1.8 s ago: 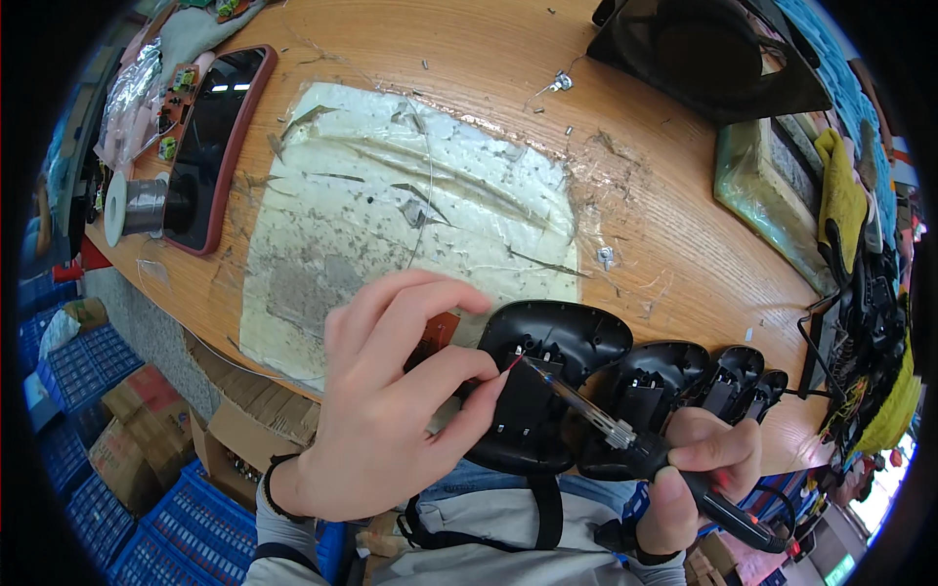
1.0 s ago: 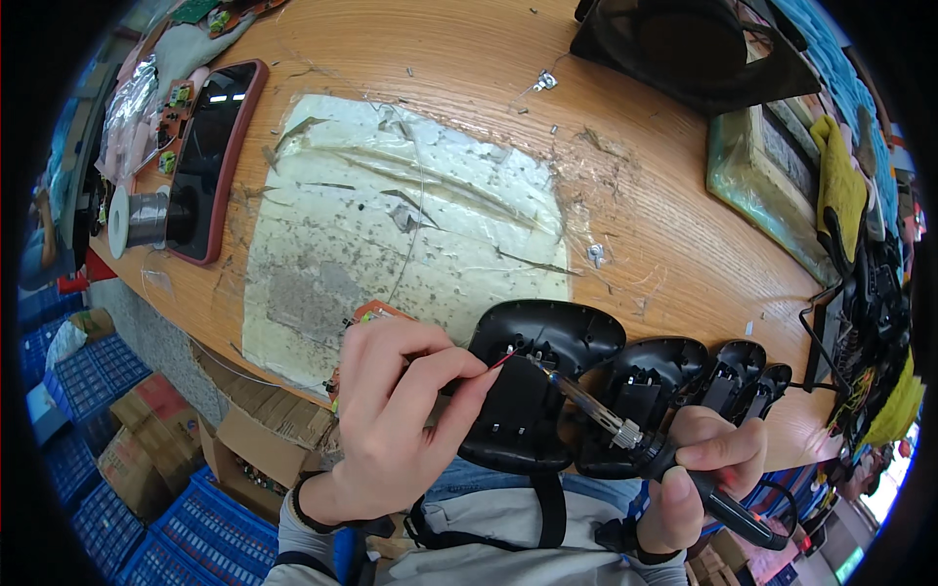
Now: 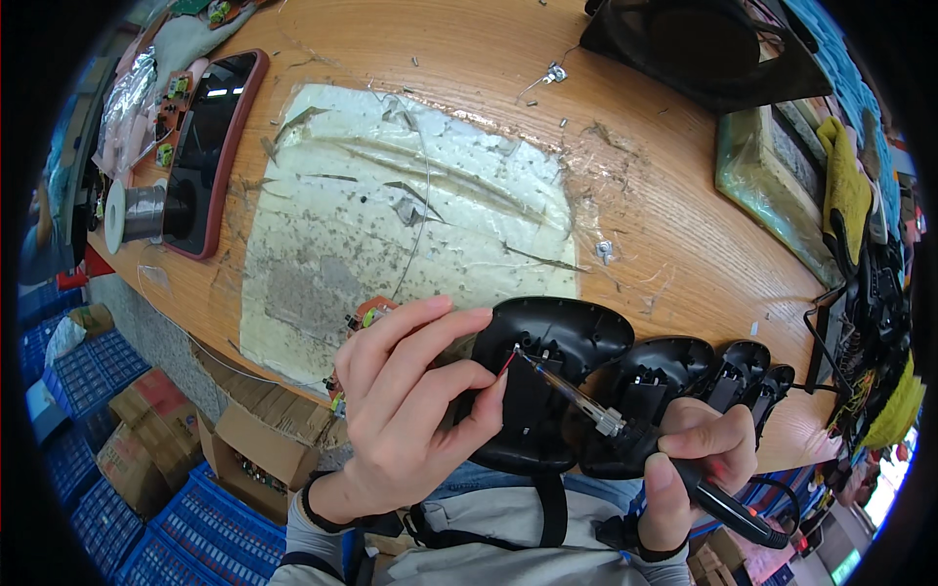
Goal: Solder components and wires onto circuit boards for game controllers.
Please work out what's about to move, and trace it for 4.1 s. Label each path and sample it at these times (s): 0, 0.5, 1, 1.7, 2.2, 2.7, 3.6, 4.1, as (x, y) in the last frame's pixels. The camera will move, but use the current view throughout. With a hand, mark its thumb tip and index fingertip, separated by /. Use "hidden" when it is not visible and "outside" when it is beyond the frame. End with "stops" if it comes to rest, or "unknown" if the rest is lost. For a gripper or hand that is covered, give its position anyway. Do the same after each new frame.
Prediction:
black soldering iron: (642, 444) (642, 442) (650, 445) (659, 449) (669, 456) (662, 470) (673, 490) (663, 494)
orange circuit board with joysticks: (366, 325) (366, 325) (366, 325) (366, 325) (392, 361) (389, 360) (397, 325) (397, 325)
right hand: (636, 459)/(675, 438) (634, 457)/(674, 433) (656, 474)/(695, 444) (675, 473)/(707, 441) (691, 477)/(716, 451) (675, 489)/(705, 462) (677, 507)/(708, 487) (663, 510)/(695, 489)

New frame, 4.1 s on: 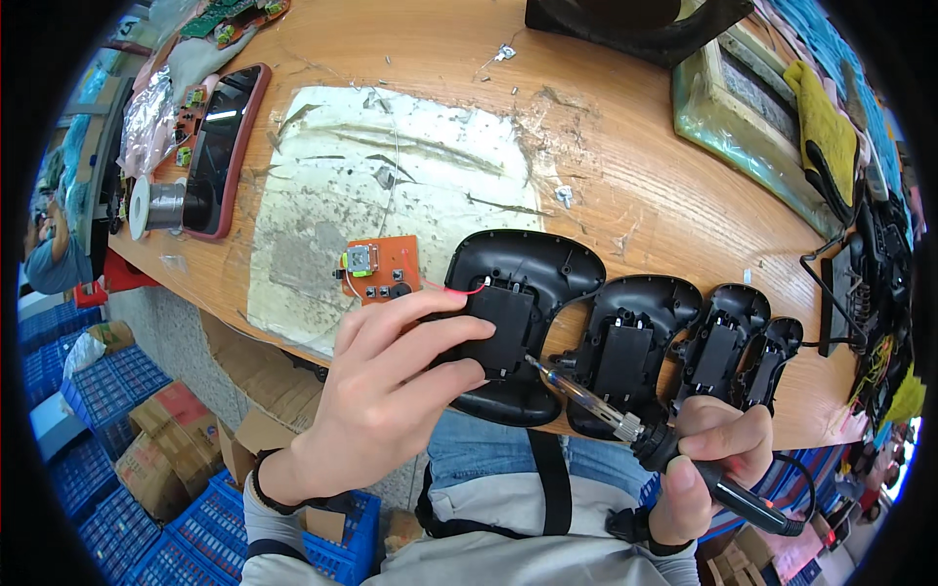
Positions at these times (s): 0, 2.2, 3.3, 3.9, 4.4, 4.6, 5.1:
black soldering iron: (657, 445) (598, 471) (749, 467) (764, 458) (770, 449) (766, 454) (758, 460)
orange circuit board with joysticks: hidden hidden hidden outside (309, 76) (466, 340) (524, 358)
left hand: (450, 384)/(462, 374) (462, 394)/(464, 387) (463, 395)/(462, 389) outside (254, 51)/(277, 35) (428, 317)/(434, 246) (549, 375)/(563, 311)
right hand: (659, 464)/(694, 440) (586, 494)/(619, 485) (755, 497)/(773, 482) (774, 470)/(782, 469) (784, 467)/(789, 459) (781, 471)/(787, 460) (772, 479)/(780, 467)

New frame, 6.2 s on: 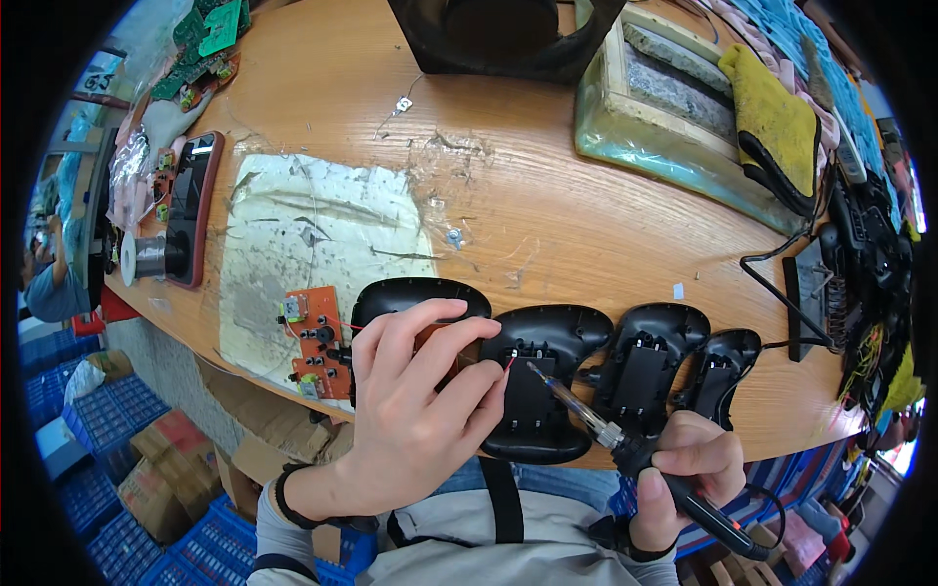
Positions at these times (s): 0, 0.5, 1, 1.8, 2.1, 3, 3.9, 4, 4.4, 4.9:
black soldering iron: (635, 454) (607, 432) (606, 428) (626, 443) (628, 444) (644, 462) (636, 488) (633, 488) (619, 490) (615, 491)
orange circuit board with joysticks: (447, 359) (447, 359) (447, 359) (447, 359) (447, 359) (428, 375) (418, 333) stops
right hand: (628, 473)/(668, 455) (608, 447)/(638, 438) (609, 441)/(640, 434) (616, 463)/(657, 450) (610, 463)/(652, 450) (642, 476)/(677, 462) (631, 500)/(665, 484) (628, 500)/(661, 484) (613, 506)/(640, 493) (611, 505)/(638, 494)

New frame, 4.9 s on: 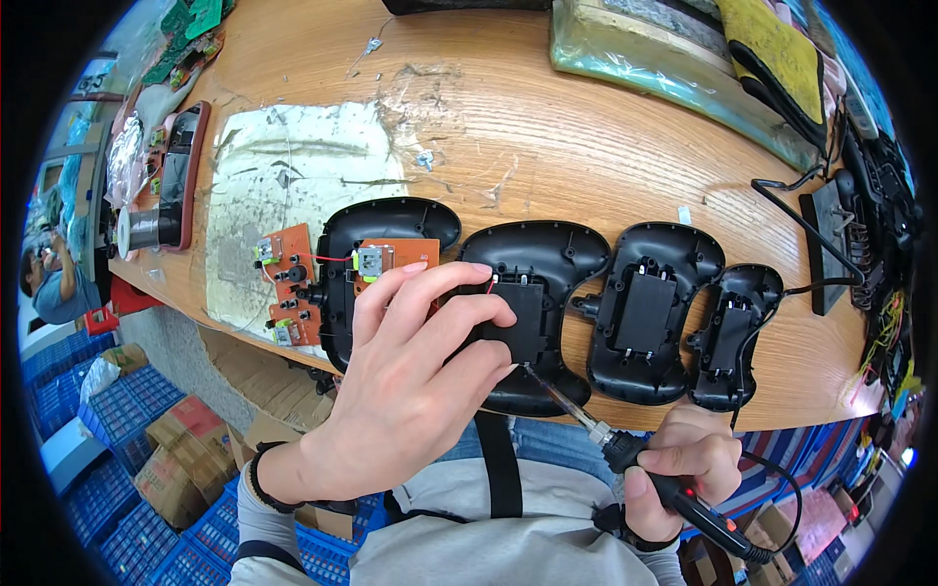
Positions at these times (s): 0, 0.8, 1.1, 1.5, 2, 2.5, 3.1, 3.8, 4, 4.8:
black soldering iron: (623, 453) (644, 460) (646, 460) (679, 468) (740, 440) (750, 420) (735, 421) (738, 440) stops
orange circuit board with joysticks: hidden hidden hidden hidden hidden outside (240, 40) (243, 37) (184, 48) (509, 307)
orange circuit board with joysticks: hidden hidden hidden hidden hidden outside (246, 100) (257, 108) stops
left hand: (485, 373)/(486, 365) (487, 376)/(488, 370) (487, 376)/(488, 371) (485, 380)/(495, 347) outside outside (230, 130)/(261, 48) (220, 54)/(224, 40) (177, 75)/(187, 56) (475, 350)/(480, 280)
right hand: (618, 471)/(650, 457) (631, 477)/(671, 464) (641, 494)/(676, 469) (688, 492)/(718, 470) (759, 450)/(767, 453) (765, 433)/(772, 441) (745, 437)/(758, 436) (751, 457)/(760, 451) (761, 454)/(769, 448) (754, 457)/(766, 446)

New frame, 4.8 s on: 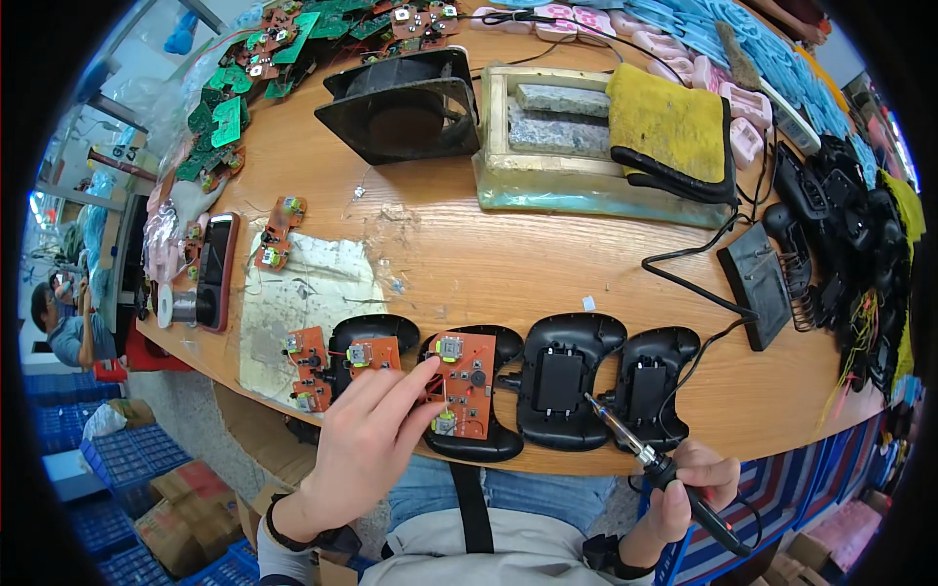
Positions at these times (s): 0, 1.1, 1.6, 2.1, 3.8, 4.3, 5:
black soldering iron: (661, 472) (656, 432) (635, 423) (626, 415) (638, 428) (649, 442) (660, 461)
orange circuit board with joysticks: (462, 384) (457, 358) stops
left hand: (434, 412)/(432, 366) (519, 384)/(527, 368) (518, 380)/(527, 367) (516, 386)/(527, 364) (520, 379)/(532, 362) (441, 403)/(429, 369) (476, 442)/(475, 427)
right hand: (671, 483)/(691, 474) (662, 448)/(689, 427) (638, 441)/(666, 426) (626, 428)/(654, 415) (644, 447)/(671, 431) (654, 461)/(682, 446) (669, 478)/(693, 466)

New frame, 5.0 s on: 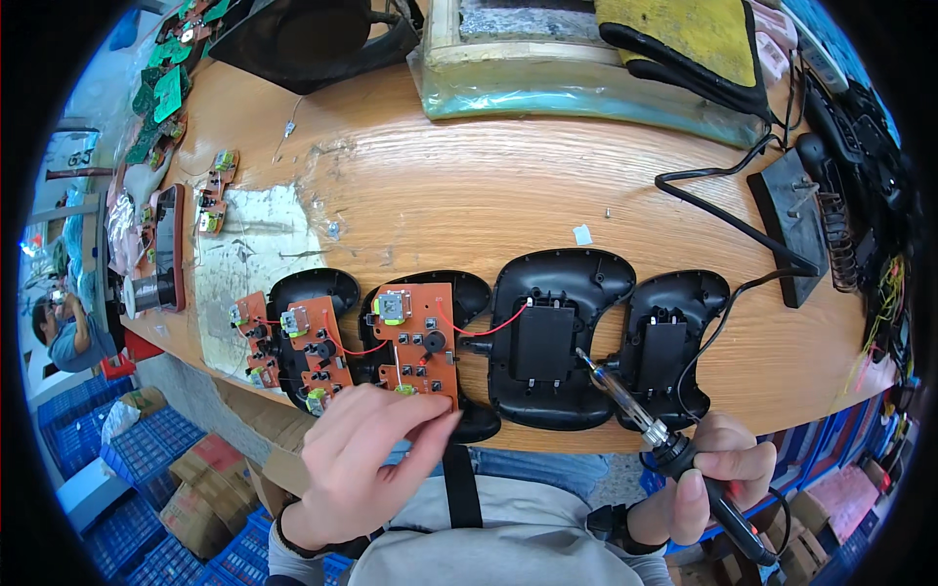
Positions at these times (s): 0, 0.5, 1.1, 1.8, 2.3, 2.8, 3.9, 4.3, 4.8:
black soldering iron: (674, 454) (676, 455) (663, 467) (645, 468) (639, 467) (631, 476) (672, 485) (754, 485) (824, 480)
left hand: (440, 423)/(434, 408) (490, 402)/(524, 385) (516, 399)/(527, 386) (512, 402)/(522, 387) unknown
right hand: (683, 481)/(715, 462) (681, 483)/(714, 462) (666, 495)/(696, 473) (635, 484)/(671, 468) (630, 485)/(662, 472) (620, 495)/(646, 485) (657, 511)/(692, 495) (752, 506)/(769, 500) (831, 509)/(835, 503)

